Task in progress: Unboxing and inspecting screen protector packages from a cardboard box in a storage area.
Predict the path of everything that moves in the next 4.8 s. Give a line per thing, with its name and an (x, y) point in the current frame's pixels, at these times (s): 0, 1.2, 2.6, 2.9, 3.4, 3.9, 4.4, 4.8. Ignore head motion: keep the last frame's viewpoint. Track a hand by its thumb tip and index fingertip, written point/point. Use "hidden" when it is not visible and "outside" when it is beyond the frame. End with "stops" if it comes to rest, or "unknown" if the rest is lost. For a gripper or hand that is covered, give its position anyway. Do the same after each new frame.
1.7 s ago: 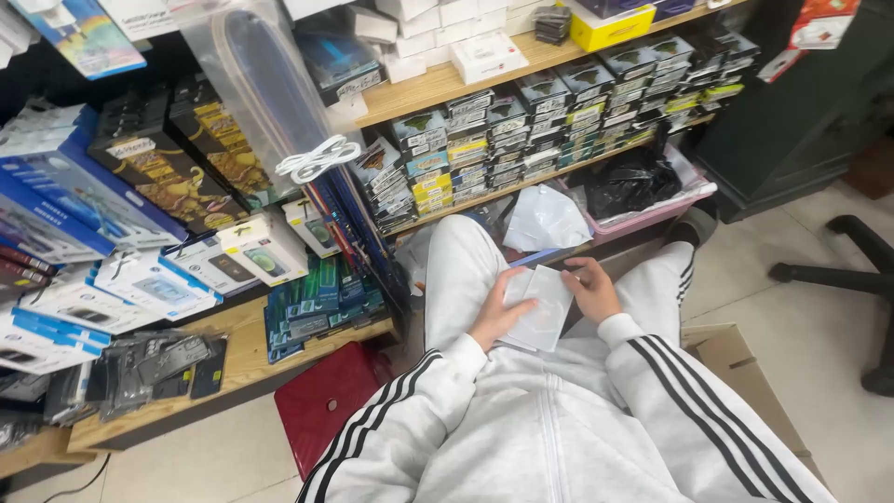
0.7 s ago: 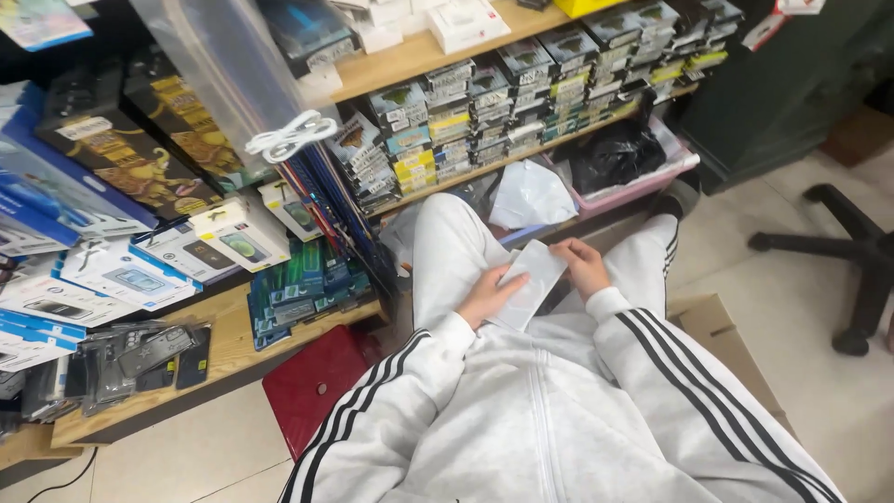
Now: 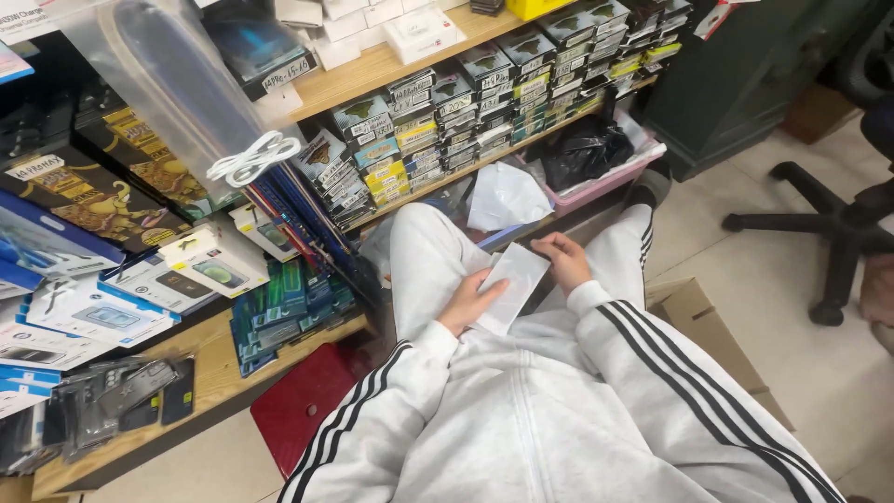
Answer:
black HD Glass screen protector: hidden (543, 241) (523, 244) (523, 243) (522, 244) (521, 248) (512, 238) (521, 245)
white translucent protector sleeve: (510, 288) (499, 287) stops
left hand: (511, 278)/(511, 276) (499, 262)/(500, 263) (496, 267)/(497, 264) (498, 267)/(500, 266) (495, 269)/(496, 272) (501, 269)/(503, 268) (493, 262)/(495, 261) (499, 267)/(500, 266)
right hand: (533, 242)/(536, 247) (545, 226)/(546, 239) (511, 253)/(506, 231) (508, 265)/(493, 254) (509, 262)/(500, 239) (537, 232)/(546, 209) (507, 274)/(490, 263) (534, 235)/(543, 212)

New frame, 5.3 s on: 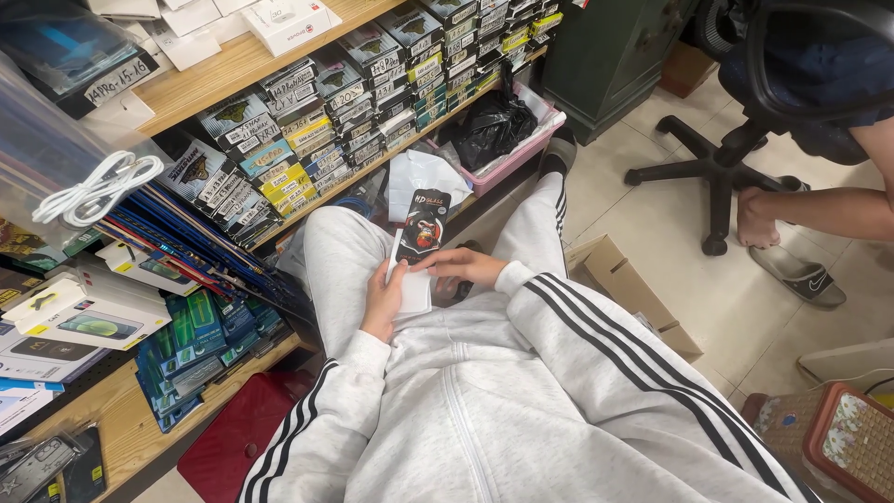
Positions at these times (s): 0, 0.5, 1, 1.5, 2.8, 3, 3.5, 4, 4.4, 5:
black HD Glass screen protector: (423, 228) (436, 235) (436, 234) (445, 243) (440, 235) (440, 237) (429, 228) (438, 236) (424, 226) (439, 236)
left hand: (410, 258)/(411, 256) (421, 262)/(422, 260) (419, 266)/(421, 262) (429, 267)/(431, 263) (425, 261)/(418, 254) (427, 261)/(423, 256) (415, 256)/(418, 254) (423, 260)/(426, 260) (411, 255)/(409, 254) (422, 262)/(425, 258)
right hand: (426, 271)/(411, 269) (448, 225)/(449, 202) (430, 282)/(409, 261) (445, 227)/(451, 197) (437, 243)/(423, 230) (451, 223)/(449, 200) (433, 264)/(418, 266) (457, 223)/(456, 200) (436, 261)/(421, 262) (456, 222)/(457, 200)

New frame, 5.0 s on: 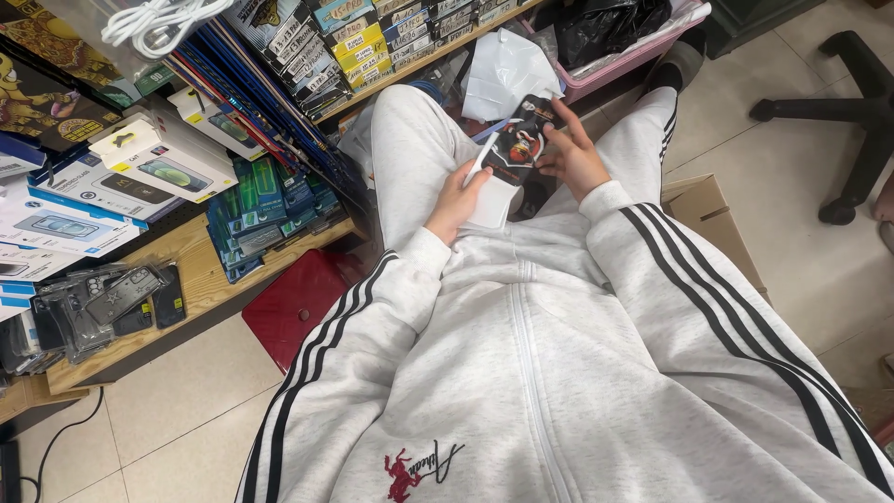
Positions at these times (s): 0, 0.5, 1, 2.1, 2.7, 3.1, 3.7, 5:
black HD Glass screen protector: (521, 141) (520, 136) (528, 151) (525, 135) (531, 142) (526, 145) (565, 113) (520, 137)
right hand: (545, 127)/(551, 100) (505, 187)/(486, 163) (542, 127)/(550, 96) (504, 186)/(489, 165) (534, 133)/(539, 119) (526, 141)/(526, 125) (572, 112)/(580, 113) (530, 133)/(538, 105)

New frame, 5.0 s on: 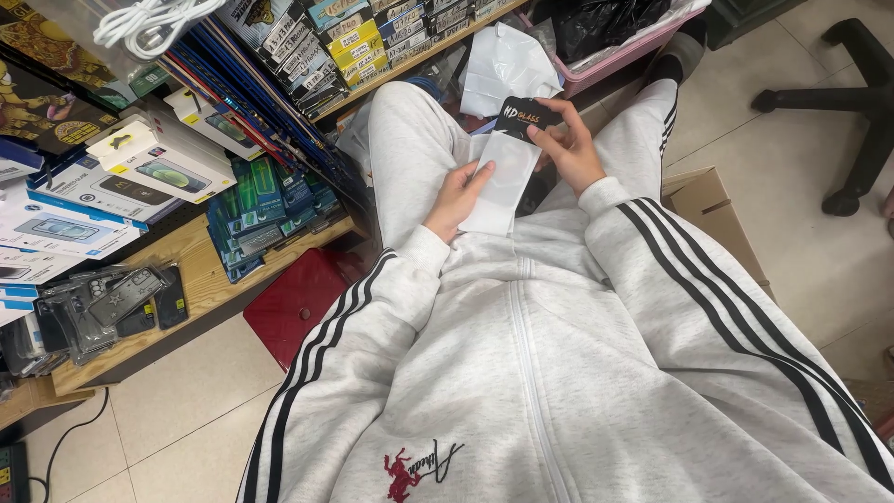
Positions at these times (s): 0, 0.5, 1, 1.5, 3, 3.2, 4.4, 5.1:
white translucent protector sleeve: (500, 182) (496, 183) (560, 124) (749, 264) hidden hidden hidden hidden
black HD Glass screen protector: hidden hidden hidden hidden hidden hidden (596, 104) (522, 135)
left hand: (501, 162)/(506, 162) (491, 157)/(496, 157) (475, 158)/(498, 159) (502, 172)/(519, 175) (493, 173)/(491, 150) (493, 175)/(487, 133) (497, 173)/(500, 176) (496, 166)/(498, 177)
right hand: (530, 130)/(537, 101) (509, 157)/(511, 136) (600, 95)/(607, 80) (789, 268)/(794, 270) (626, 79)/(620, 80) (543, 117)/(535, 122) (623, 94)/(614, 96) (543, 115)/(556, 96)

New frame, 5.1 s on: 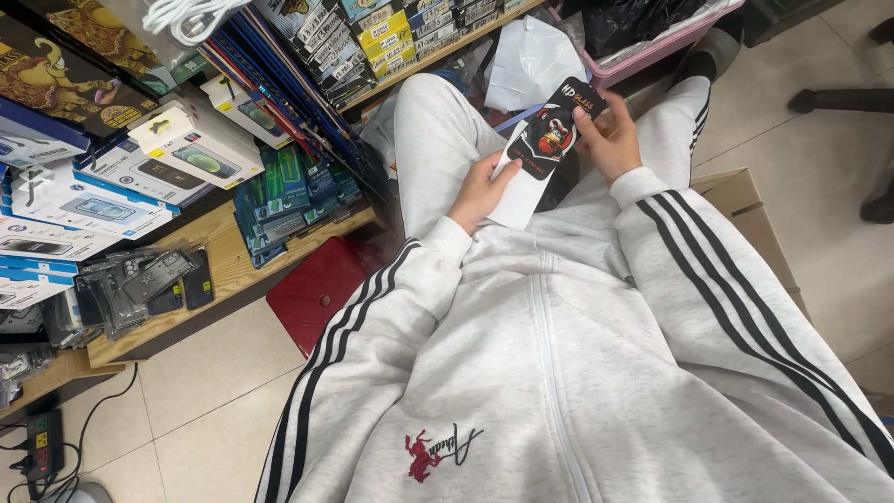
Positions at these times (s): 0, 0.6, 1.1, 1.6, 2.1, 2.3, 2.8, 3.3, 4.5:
black HD Glass screen protector: (553, 129) (549, 125) (555, 126) (547, 138) (550, 141) (547, 137) (549, 136) (540, 121) (537, 118)
left hand: (525, 158)/(527, 170) (517, 159)/(521, 164) (515, 164)/(522, 160) (516, 165)/(518, 160) (522, 166)/(525, 165) (518, 164)/(521, 163) (524, 162)/(526, 162) (510, 154)/(514, 153) (509, 152)/(507, 144)
right hand: (575, 108)/(589, 89) (549, 134)/(523, 130) (530, 176)/(511, 155) (535, 165)/(525, 128) (567, 121)/(580, 88) (550, 145)/(549, 107) (565, 119)/(573, 87) (539, 186)/(514, 156) (564, 121)/(564, 89)

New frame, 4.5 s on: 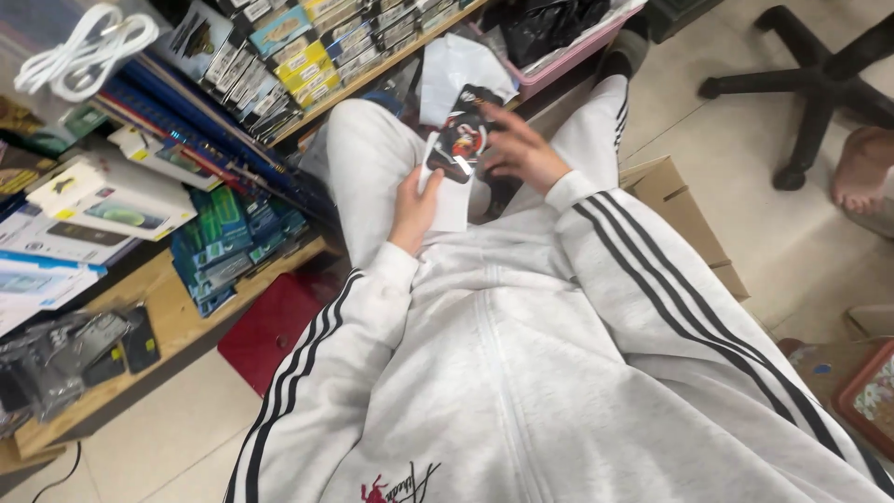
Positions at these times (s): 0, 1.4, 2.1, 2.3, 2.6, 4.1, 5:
black HD Glass screen protector: (464, 134) (478, 146) (481, 146) (482, 150) (484, 144) (471, 143) (469, 140)
left hand: (443, 169)/(441, 161) (455, 173)/(460, 178) stops
right hand: (487, 135)/(484, 104) (488, 131)/(495, 92) (473, 163)/(460, 131) (490, 133)/(500, 95) (467, 195)/(444, 170) (467, 198)/(442, 162) (474, 193)/(448, 165)

